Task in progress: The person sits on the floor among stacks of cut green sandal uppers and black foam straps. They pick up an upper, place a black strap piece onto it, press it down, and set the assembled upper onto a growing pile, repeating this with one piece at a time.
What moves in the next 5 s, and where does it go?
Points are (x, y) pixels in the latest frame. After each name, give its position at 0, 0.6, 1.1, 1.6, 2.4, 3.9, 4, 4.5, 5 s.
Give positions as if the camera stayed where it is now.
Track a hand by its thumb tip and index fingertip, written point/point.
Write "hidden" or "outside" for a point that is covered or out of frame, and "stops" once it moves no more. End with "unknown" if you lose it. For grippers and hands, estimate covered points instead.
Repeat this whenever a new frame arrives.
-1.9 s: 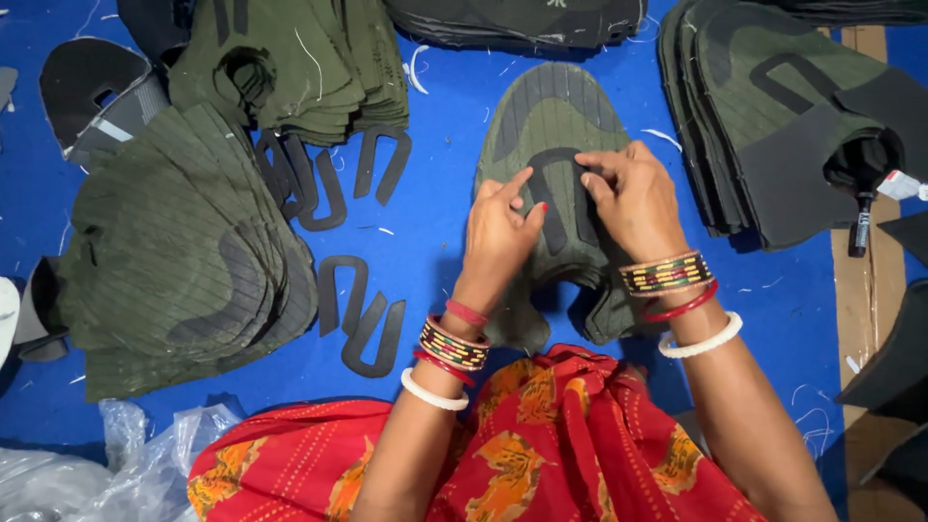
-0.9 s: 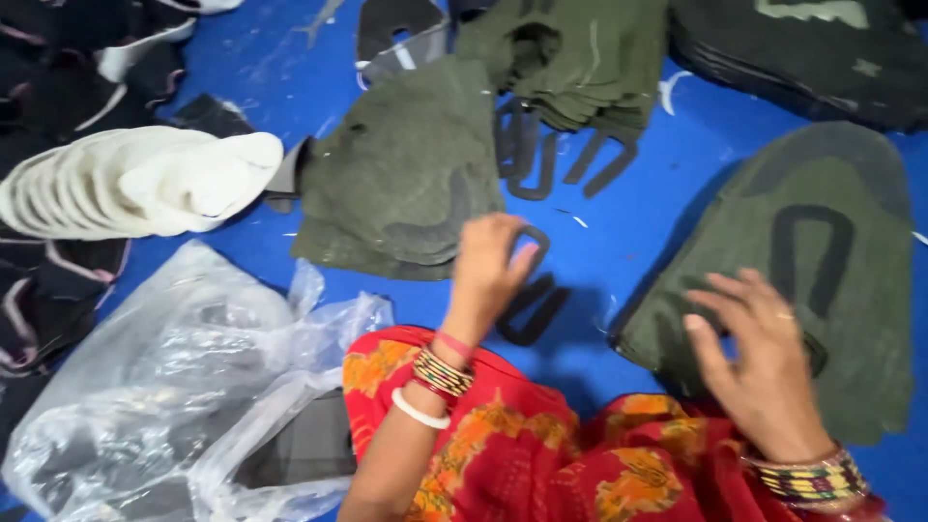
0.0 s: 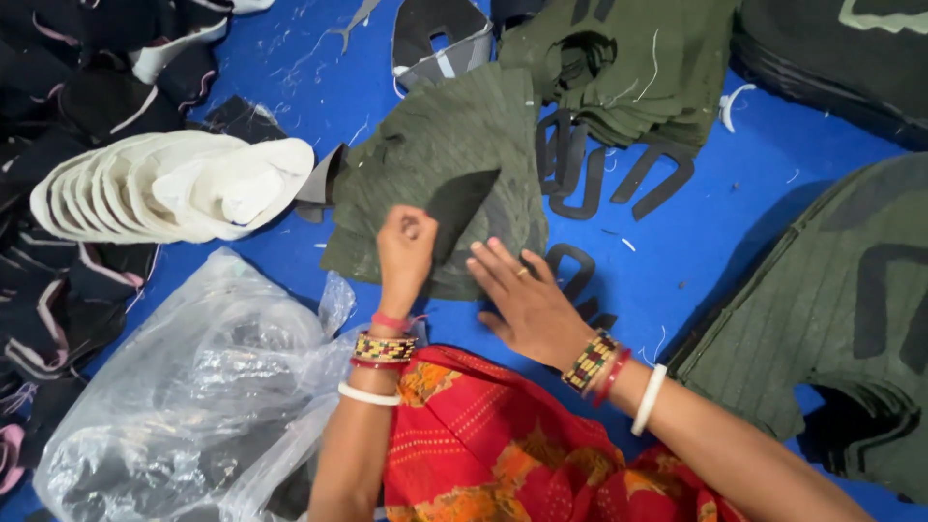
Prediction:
green fabric shoe upper: (435, 188) outside (562, 300) (880, 384) (881, 312) (845, 311) stops
black U-shaped foam strap: (594, 318) (594, 318) (594, 318) (594, 318) (594, 318) (577, 342) (588, 337) (620, 337) (645, 351)
left hand: (429, 217)/(426, 218) outside (505, 338)/(444, 258) (737, 339)/(768, 307) (761, 370)/(795, 312) (565, 307)/(567, 308) (579, 305)/(578, 298) (623, 283)/(601, 283) (645, 295)/(621, 285)
right hand: (484, 319)/(472, 262) (485, 284)/(476, 231) (714, 392)/(698, 338) outside outside (839, 422)/(840, 387) (768, 406)/(766, 374) (635, 410)/(645, 406) (641, 403)/(645, 374)

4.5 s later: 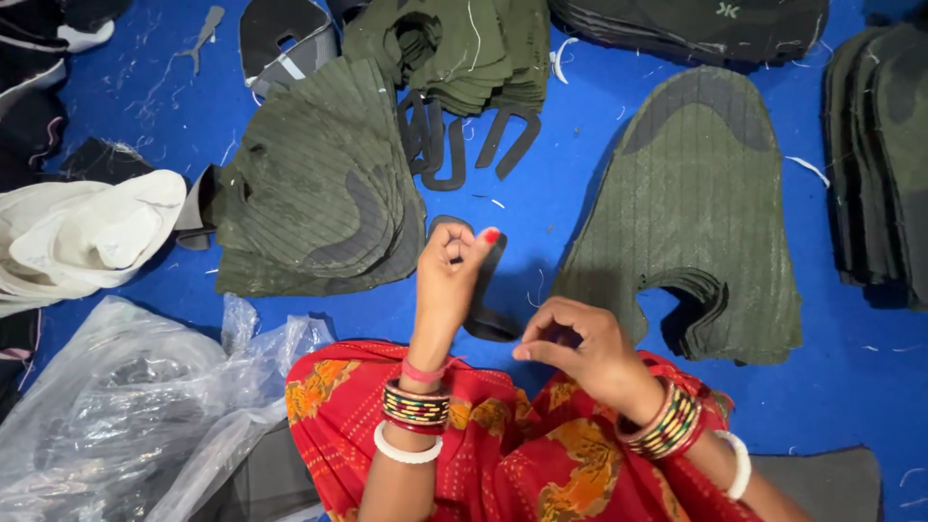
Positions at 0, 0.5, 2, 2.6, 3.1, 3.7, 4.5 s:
black U-shaped foam strap: (490, 290) (504, 297) (717, 209) (712, 211) (699, 202) (679, 189) (679, 189)
left hand: (490, 239)/(472, 245) (510, 244)/(489, 241) (683, 181)/(684, 173) (679, 180)/(679, 173) (701, 211)/(712, 159) (537, 273)/(542, 250) (371, 235)/(361, 233)
right hand: (523, 353)/(532, 346) (519, 345)/(518, 317) (733, 211)/(761, 183) (725, 208)/(737, 188) (711, 210)/(727, 159) (643, 280)/(656, 227) (410, 306)/(387, 252)

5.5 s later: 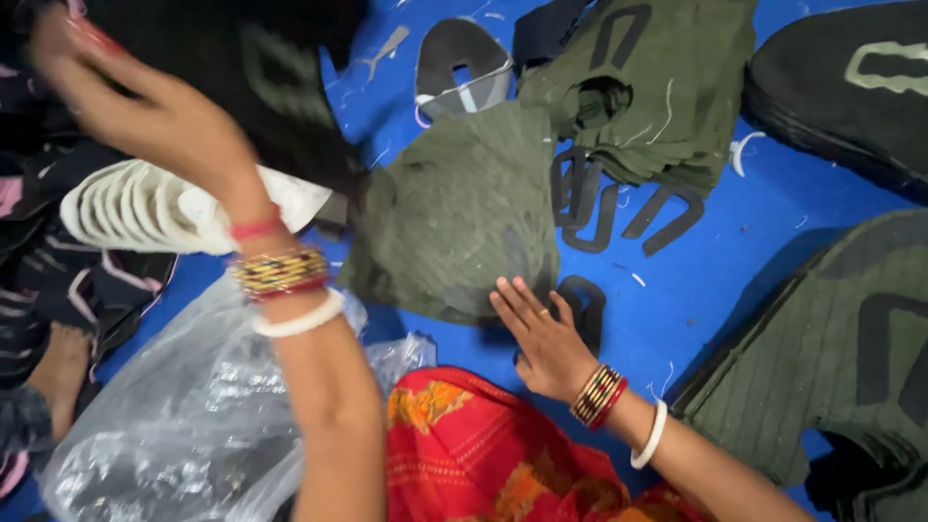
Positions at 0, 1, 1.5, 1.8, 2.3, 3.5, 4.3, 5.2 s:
green fabric shoe upper: (239, 80) (875, 336) outside (919, 371) (909, 391) stops
black U-shaped foam strap: (586, 333) (586, 333) (586, 333) (586, 333) (586, 333) (654, 293) (916, 421) outside
left hand: (75, 26)/(72, 10) (713, 365)/(729, 294) (812, 371)/(823, 287) (809, 363)/(820, 297) (691, 338)/(700, 305) (638, 259)/(642, 248) (873, 382)/(868, 332) (891, 345)/(890, 321)
right hand: (520, 360)/(494, 292) outside outside outside outside (784, 402)/(773, 377) outside outside

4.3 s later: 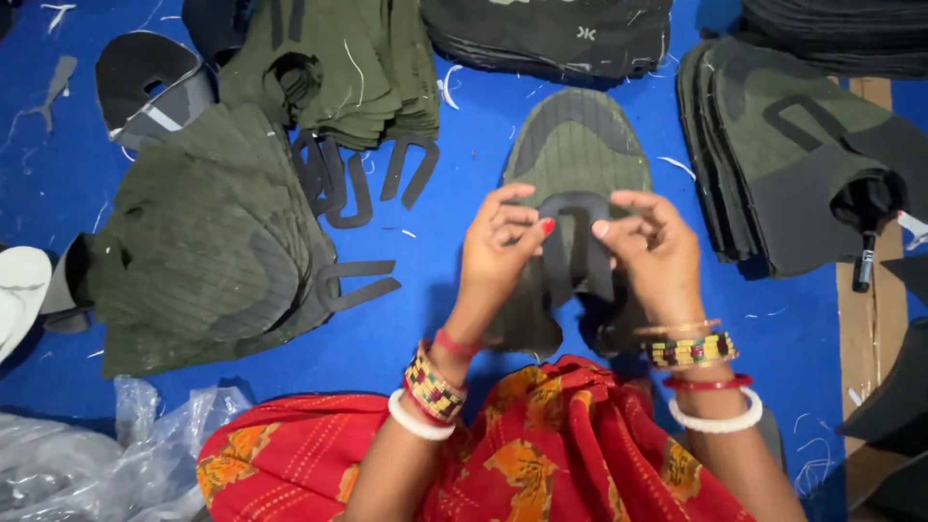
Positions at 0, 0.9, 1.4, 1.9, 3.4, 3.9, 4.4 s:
black U-shaped foam strap: (576, 244) (575, 200) (573, 221) stops
green fabric shoe upper: (196, 249) (196, 249) (196, 249) (196, 249) outside (372, 291) (678, 224)
left hand: (547, 229)/(529, 190) (554, 190)/(548, 172) (576, 298)/(569, 235) (327, 311)/(273, 276) unknown
right hand: (599, 228)/(614, 200) (597, 188)/(597, 169) (579, 284)/(582, 223) (461, 328)/(453, 299) (303, 394)/(246, 343) (468, 329)/(445, 296) (745, 292)/(723, 270)

